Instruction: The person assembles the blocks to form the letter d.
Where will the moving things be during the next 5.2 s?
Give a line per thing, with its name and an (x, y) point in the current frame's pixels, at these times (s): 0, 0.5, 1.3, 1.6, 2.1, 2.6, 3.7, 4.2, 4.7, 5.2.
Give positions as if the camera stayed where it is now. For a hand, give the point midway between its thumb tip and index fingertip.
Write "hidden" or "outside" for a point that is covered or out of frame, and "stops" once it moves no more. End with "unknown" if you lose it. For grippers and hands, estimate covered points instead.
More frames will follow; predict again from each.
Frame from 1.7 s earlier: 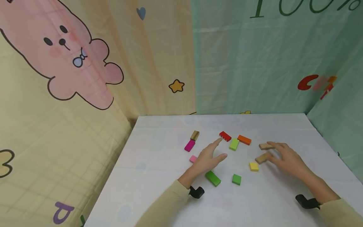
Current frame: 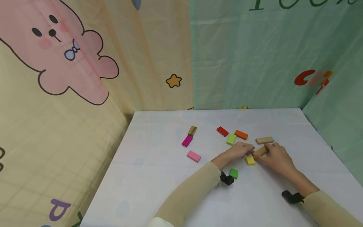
long plain wooden block: (261, 151) (260, 149) (251, 148) (246, 151) (239, 157) stops
left hand: (254, 149) (255, 148) (248, 146) (243, 149) (238, 157) (236, 160) (235, 154) (233, 152) stops
right hand: (260, 152) (261, 149) (252, 149) (246, 152) (239, 158) (239, 161) (244, 152) (254, 137) (259, 131) (263, 133)

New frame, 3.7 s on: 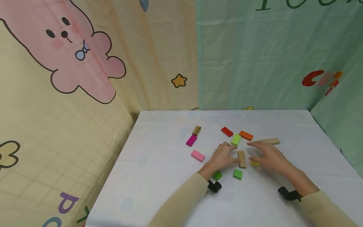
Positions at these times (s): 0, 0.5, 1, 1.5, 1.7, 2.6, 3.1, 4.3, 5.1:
long plain wooden block: (271, 141) (271, 141) (271, 141) (271, 141) (271, 141) (269, 142) (268, 144) (260, 143) (251, 142)
right hand: (249, 152) (259, 138) (265, 132) (268, 134) (265, 138) (268, 142) (267, 143) (258, 139) (250, 138)

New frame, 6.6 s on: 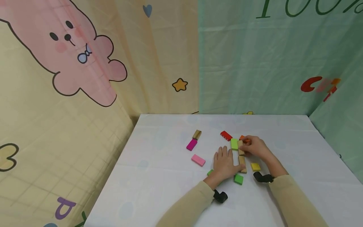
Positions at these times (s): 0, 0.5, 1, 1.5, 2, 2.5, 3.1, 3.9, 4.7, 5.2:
right hand: (241, 144) (240, 145) (239, 146) (238, 147) (238, 148) (240, 147) (246, 135) (245, 134) (245, 138) (245, 138)

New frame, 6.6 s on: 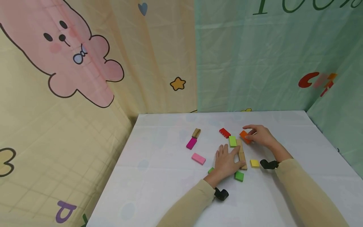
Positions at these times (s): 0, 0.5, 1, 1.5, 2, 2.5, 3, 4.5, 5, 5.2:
orange block: (246, 137) (246, 136) (244, 133) (241, 133) (239, 133) (238, 133) stops
left hand: (243, 155) (243, 156) (246, 158) (247, 161) stops
right hand: (245, 133) (244, 132) (242, 131) (240, 130) (238, 129) (238, 131) (237, 132) (237, 132) (234, 134) (233, 135)

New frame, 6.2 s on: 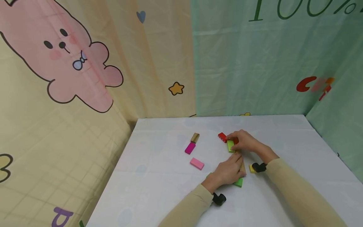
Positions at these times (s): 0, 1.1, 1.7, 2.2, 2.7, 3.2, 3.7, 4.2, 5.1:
lime green block: (231, 146) (227, 147) (226, 143) (228, 137) (229, 135) (231, 130) (234, 127) stops
right hand: (228, 145) (225, 146) (224, 141) (225, 135) (227, 133) (230, 128) (233, 125) stops

